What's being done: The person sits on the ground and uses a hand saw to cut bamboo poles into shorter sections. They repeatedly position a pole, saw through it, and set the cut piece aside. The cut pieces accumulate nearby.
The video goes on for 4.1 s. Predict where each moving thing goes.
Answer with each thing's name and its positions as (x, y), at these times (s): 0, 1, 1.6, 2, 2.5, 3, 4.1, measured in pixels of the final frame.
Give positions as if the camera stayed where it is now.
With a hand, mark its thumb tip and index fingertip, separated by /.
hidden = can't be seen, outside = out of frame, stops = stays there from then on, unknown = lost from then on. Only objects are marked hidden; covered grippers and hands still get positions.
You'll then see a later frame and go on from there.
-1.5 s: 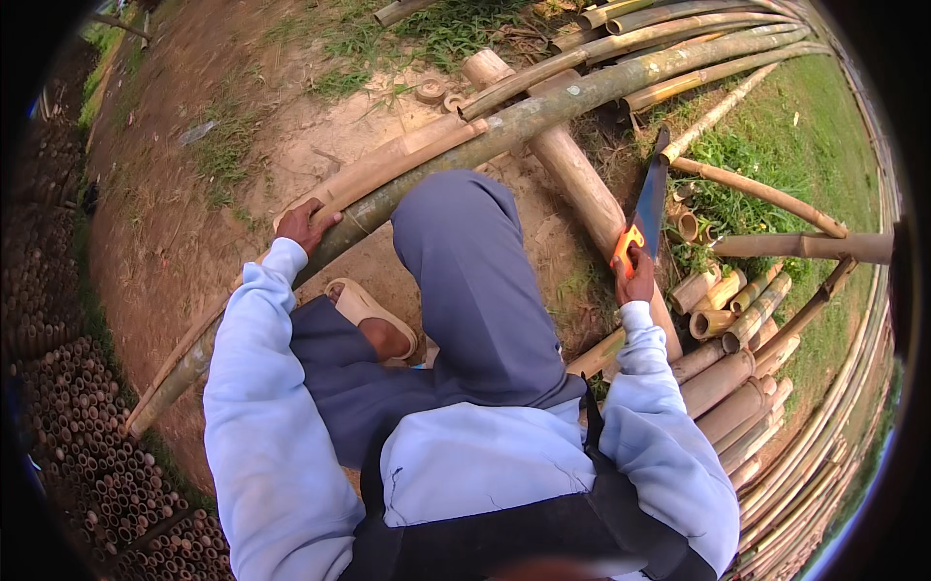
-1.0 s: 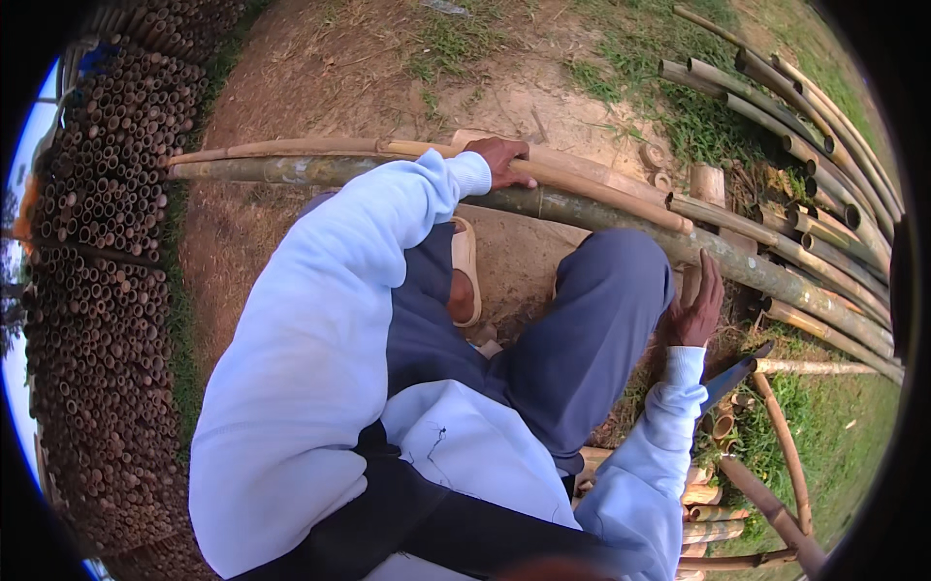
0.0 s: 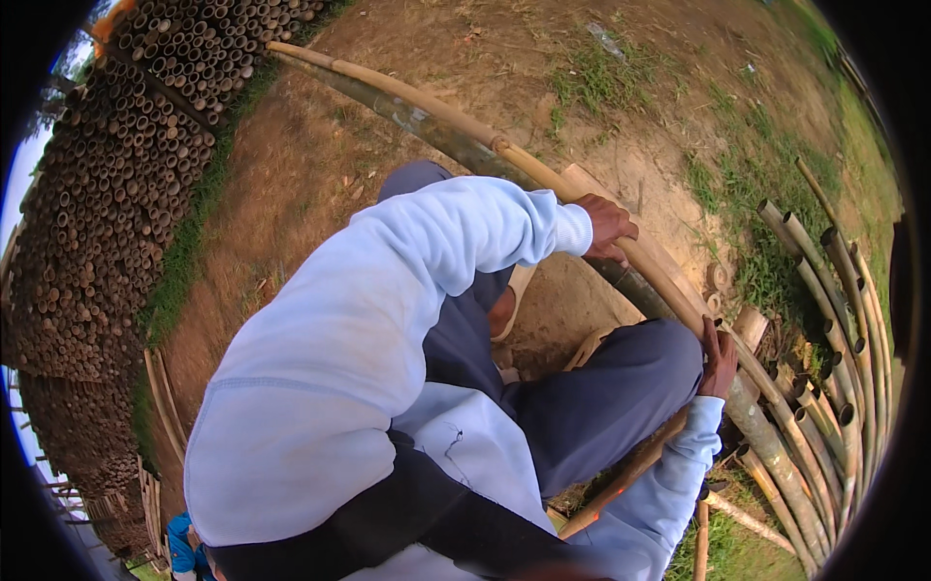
hand saw with orange handle: hidden (672, 499) (670, 509) (700, 516) (706, 429) (683, 440) (661, 462)
thin split bamboo strip: (545, 174) (560, 199) (563, 201) (561, 194) (563, 196) (559, 191) (555, 203)
left hand: (621, 268)/(628, 238) (603, 264)/(621, 226) (619, 268)/(611, 232) (617, 262)/(610, 226) (623, 268)/(614, 231) (622, 266)/(615, 230) (616, 276)/(612, 238)
right hand: (698, 346)/(707, 319) (617, 481)/(629, 500) (613, 525)/(619, 524) (597, 531)/(612, 531) (628, 458)/(641, 454) (605, 468)/(620, 462) (591, 497)/(605, 490)

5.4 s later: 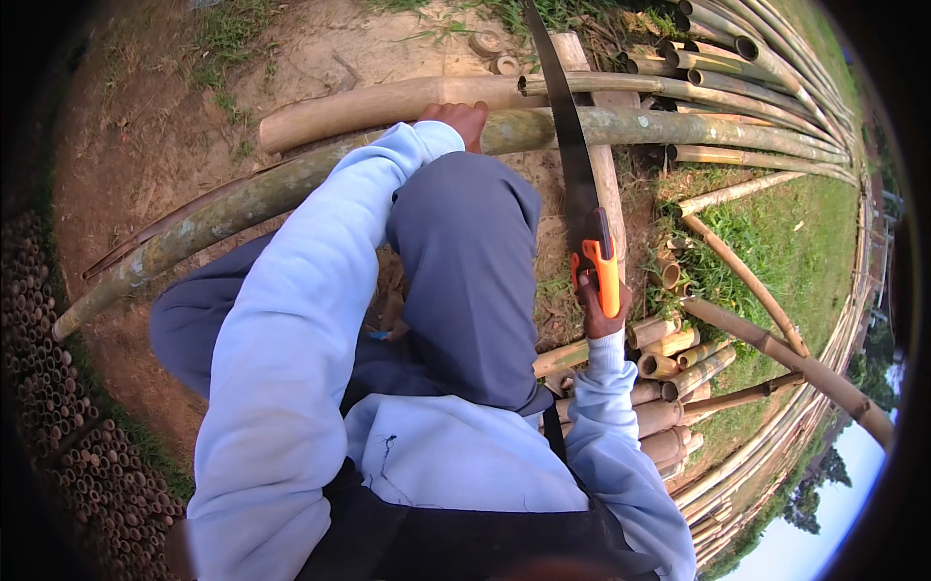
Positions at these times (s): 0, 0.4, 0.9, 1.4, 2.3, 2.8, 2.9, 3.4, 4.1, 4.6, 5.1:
hand saw with orange handle: (582, 189) (551, 199) (560, 266) (555, 277) (552, 257) (553, 245) (555, 279) (558, 276) (545, 190) (541, 161) (550, 223)
long mottled green bamboo pole: (596, 125) (573, 129) (586, 134) (587, 132) (582, 133) (588, 133) (587, 132) stops
left hand: (479, 160)/(473, 117) (450, 151)/(444, 122) (448, 149)/(438, 121) (436, 150)/(438, 117) (438, 150)/(436, 118) (444, 141)/(434, 118) (446, 144)/(434, 122) (440, 143)/(435, 117) (439, 147)/(437, 113) (445, 134)/(437, 102) (435, 129)/(425, 112)
right hand: (584, 277)/(585, 274) (550, 290)/(551, 284) (563, 361)/(567, 339) (556, 359)/(560, 340) (554, 356)/(557, 339) (557, 338)/(561, 321) (557, 369)/(562, 349) (562, 369)/(565, 351) (549, 280)/(551, 273) (540, 233)/(545, 219) (555, 314)/(557, 298)

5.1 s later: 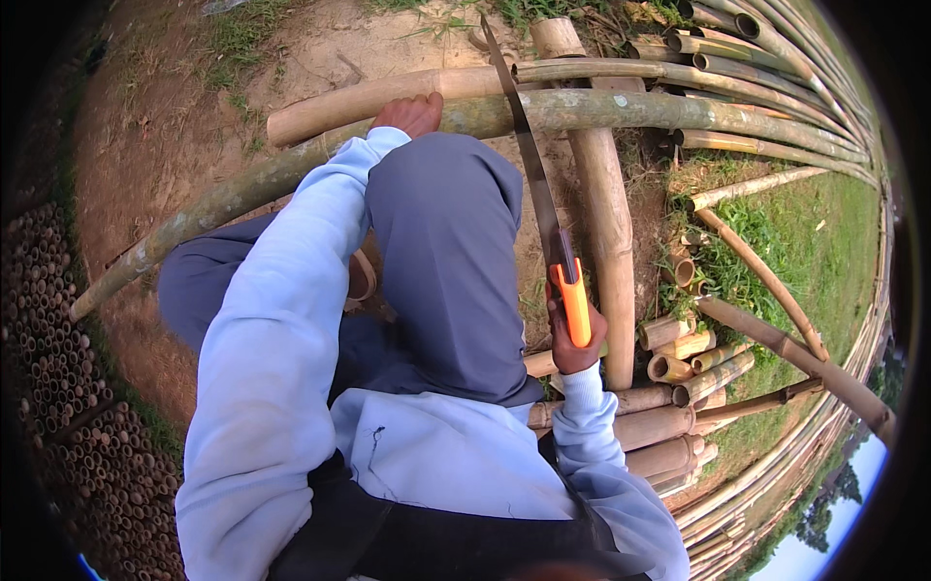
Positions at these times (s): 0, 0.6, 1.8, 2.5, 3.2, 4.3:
hand saw with orange handle: (545, 211) (534, 173) (532, 168) (540, 204) (555, 279) (556, 278)
right hand: (551, 305)/(554, 289) (540, 260)/(542, 251) (539, 250)/(542, 239) (545, 297)/(549, 287) (555, 366)/(561, 341) (559, 355)/(558, 346)

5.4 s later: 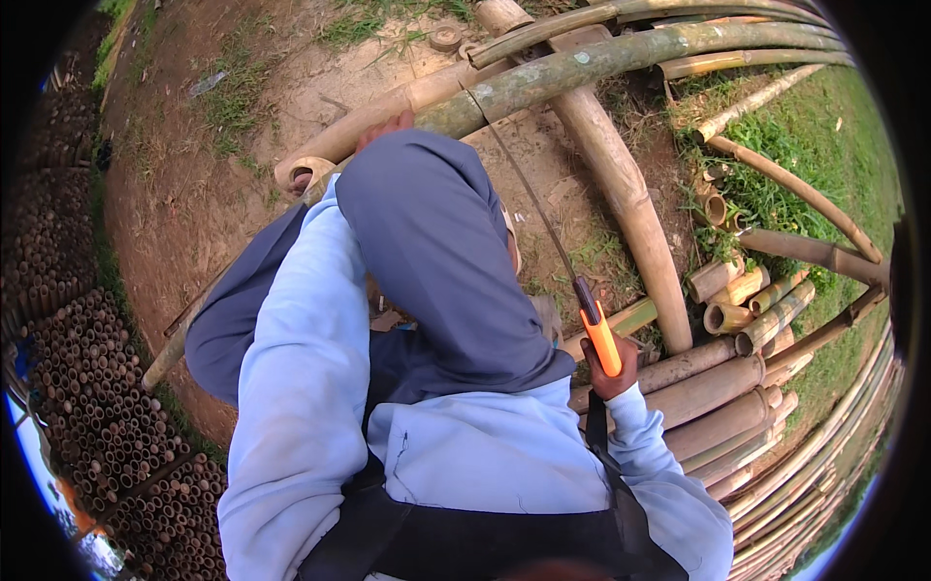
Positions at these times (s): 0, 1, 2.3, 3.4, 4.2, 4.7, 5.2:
hand saw with orange handle: (564, 261) (538, 199) (567, 264) (576, 266) (593, 257) hidden hidden
long mottled green bamboo pole: (553, 77) (554, 76) (540, 75) (592, 52) stops
short green bamboo section: hidden hidden hidden (427, 128) (193, 342) (287, 282) (312, 255)
left hand: (418, 140)/(405, 124) (419, 145)/(406, 124) (417, 147)/(409, 127) (404, 141)/(390, 121) (435, 165)/(426, 154) (390, 182)/(387, 160) (255, 271)/(256, 286)
right hand: (585, 342)/(588, 319) (560, 279)/(564, 258) (580, 338)/(582, 318) (587, 341)/(591, 327) (619, 349)/(610, 326) (454, 162)/(441, 136) (463, 154)/(456, 143)

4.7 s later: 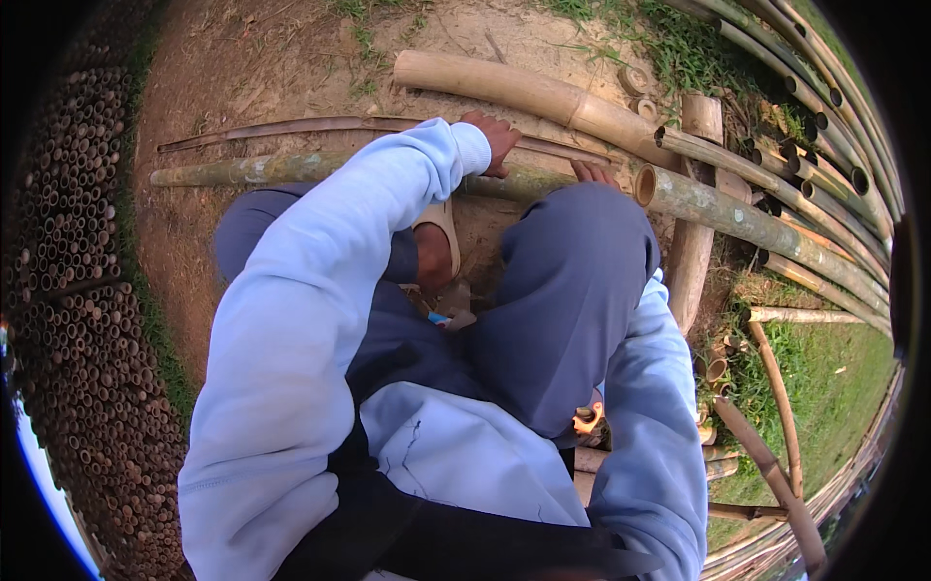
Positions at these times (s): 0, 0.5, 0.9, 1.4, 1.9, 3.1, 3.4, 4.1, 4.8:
thin split bamboo strip: (371, 123) (371, 123) (371, 123) (371, 123) (388, 135) (363, 160) (389, 155) (356, 142) (397, 122)
long mottled green bamboo pole: (749, 222) (749, 222) (749, 222) (749, 222) (749, 222) (779, 240) (779, 237) (767, 232) (765, 236)
short green bamboo section: (313, 170) (350, 156) (364, 161) (390, 81) (396, 27) (413, 50) stops
left hand: (501, 163)/(509, 139) (295, 145)/(285, 159) (306, 147)/(321, 152) (280, 64)/(294, 77) (397, 139)/(390, 112) (427, 175)/(425, 163) (431, 167)/(430, 158) (407, 145)/(406, 127) (396, 99)/(399, 76)
right hand: (569, 191)/(574, 159) (570, 182)/(571, 168) (579, 182)/(579, 165) (591, 130)/(598, 88) (596, 55)/(596, 8) (701, 192)/(685, 213) (691, 181)/(677, 194) (714, 188)/(694, 185) (706, 193)/(691, 191)

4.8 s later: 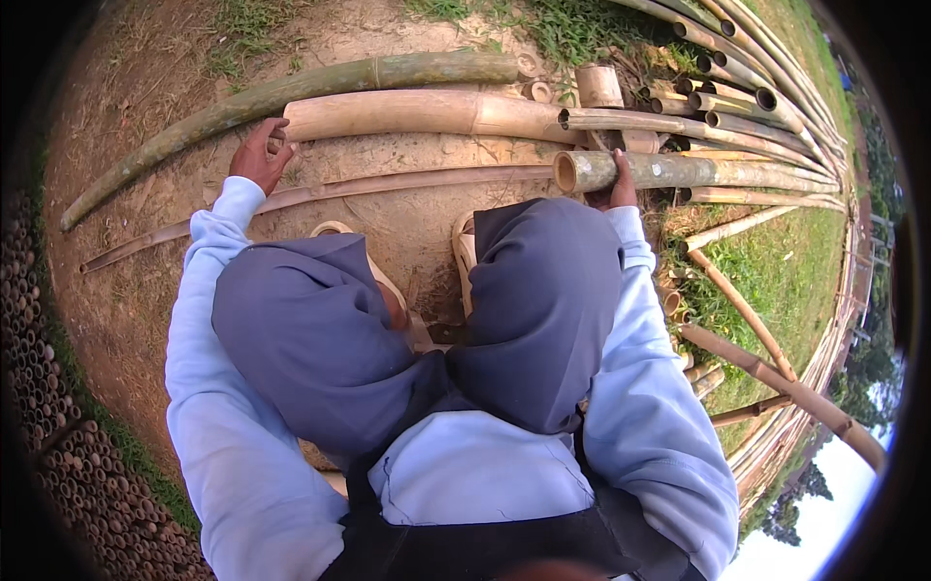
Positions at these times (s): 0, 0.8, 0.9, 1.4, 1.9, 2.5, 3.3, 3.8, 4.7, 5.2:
long mottled green bamboo pole: (684, 171) (715, 174) (709, 174) (720, 165) (701, 149) (620, 175) (629, 166) (582, 151) (566, 181) (566, 174)
left hand: (293, 151)/(288, 126) (622, 185)/(590, 141) (619, 184)/(581, 145) (623, 175)/(602, 150) (316, 181)/(341, 122) (222, 236)/(225, 170) (553, 185)/(548, 134) (247, 233)/(252, 177) (404, 211)/(405, 123) (435, 210)/(429, 156)
right hand: (618, 152)/(602, 152) (595, 173)/(580, 163) (598, 179)/(581, 163) (620, 191)/(604, 162) (617, 238)/(589, 220) (589, 298)/(638, 236) (579, 288)/(622, 226) (599, 299)/(658, 239) (591, 292)/(649, 234) (637, 142)/(638, 119)

